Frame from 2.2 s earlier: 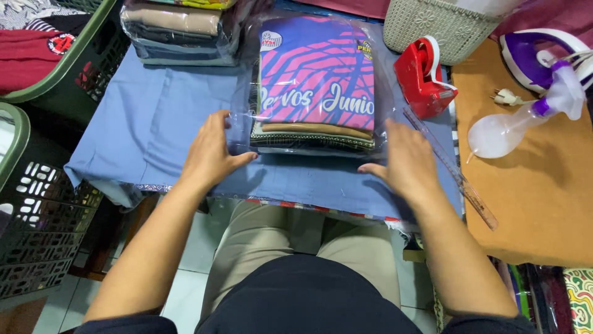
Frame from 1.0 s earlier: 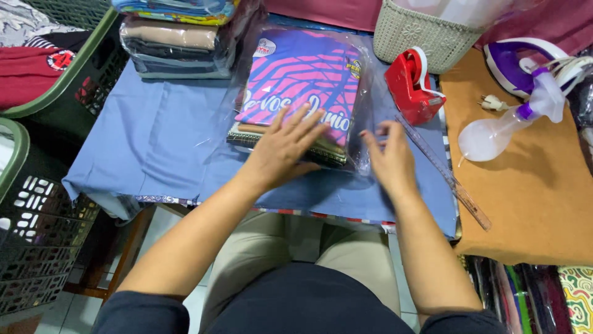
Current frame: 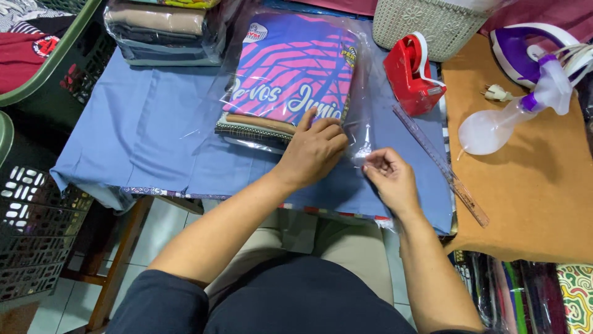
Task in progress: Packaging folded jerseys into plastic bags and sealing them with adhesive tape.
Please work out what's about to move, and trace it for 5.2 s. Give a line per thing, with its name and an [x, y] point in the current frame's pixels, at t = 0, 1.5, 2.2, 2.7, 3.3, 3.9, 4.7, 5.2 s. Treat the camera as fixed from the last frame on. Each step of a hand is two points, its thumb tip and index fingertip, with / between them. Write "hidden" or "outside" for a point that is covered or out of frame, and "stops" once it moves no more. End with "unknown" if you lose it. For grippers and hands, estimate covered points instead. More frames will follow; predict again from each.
clear plastic bag of folded clothes with pink and blue jersey: [291, 82] [301, 90] [301, 86] [297, 95] [301, 82] [296, 84] stops
left hand: [343, 149]/[342, 144] [230, 154]/[220, 136] [227, 146]/[220, 145] [249, 168]/[216, 114] [259, 153]/[221, 98] [350, 148]/[356, 104] stops
right hand: [365, 168]/[368, 158] [353, 174]/[367, 125] [362, 158]/[370, 158] [352, 176]/[371, 125] [380, 161]/[380, 149] [358, 39]/[354, 33] [362, 62]/[357, 47] [368, 112]/[370, 102]

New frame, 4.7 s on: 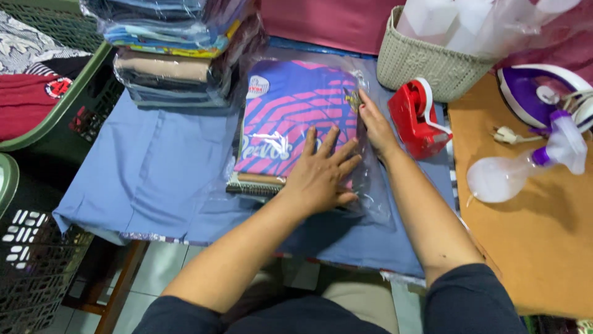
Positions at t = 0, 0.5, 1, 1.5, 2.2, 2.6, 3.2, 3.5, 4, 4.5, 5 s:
left hand: [353, 200]/[358, 157] [353, 200]/[360, 154] [355, 199]/[363, 155] [221, 194]/[214, 177] [207, 201]/[209, 196] [216, 204]/[211, 199] [214, 203]/[209, 200] [215, 203]/[210, 201] [190, 166]/[194, 163] [247, 91]/[248, 77] [261, 84]/[246, 64]
right hand: [363, 105]/[359, 89] [370, 154]/[373, 143] [368, 206]/[368, 167] [372, 205]/[365, 173] [370, 205]/[362, 178] [368, 206]/[361, 179] [367, 210]/[358, 185] [367, 210]/[359, 186] [392, 169]/[380, 165] [358, 95]/[354, 87] [345, 78]/[341, 71]

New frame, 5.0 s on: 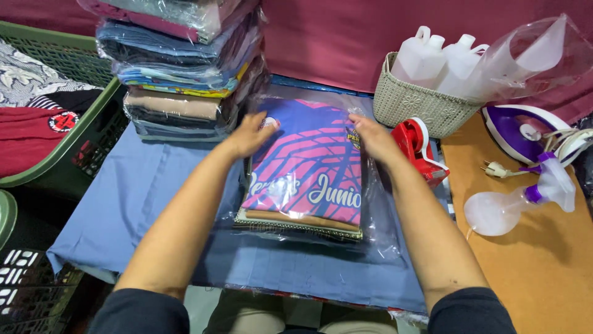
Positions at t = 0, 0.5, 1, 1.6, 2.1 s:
clear plastic bag of folded clothes with pink and blue jersey: [304, 165] [307, 174] [299, 186] [300, 177] [298, 180]
left hand: [278, 127]/[263, 107] [290, 108]/[274, 99] [282, 107]/[273, 109] [306, 96]/[306, 83] [315, 114]/[305, 106]
right hand: [357, 122]/[352, 115] [353, 114]/[350, 117] [358, 123]/[362, 129] [354, 108]/[349, 105] [349, 116]/[339, 119]

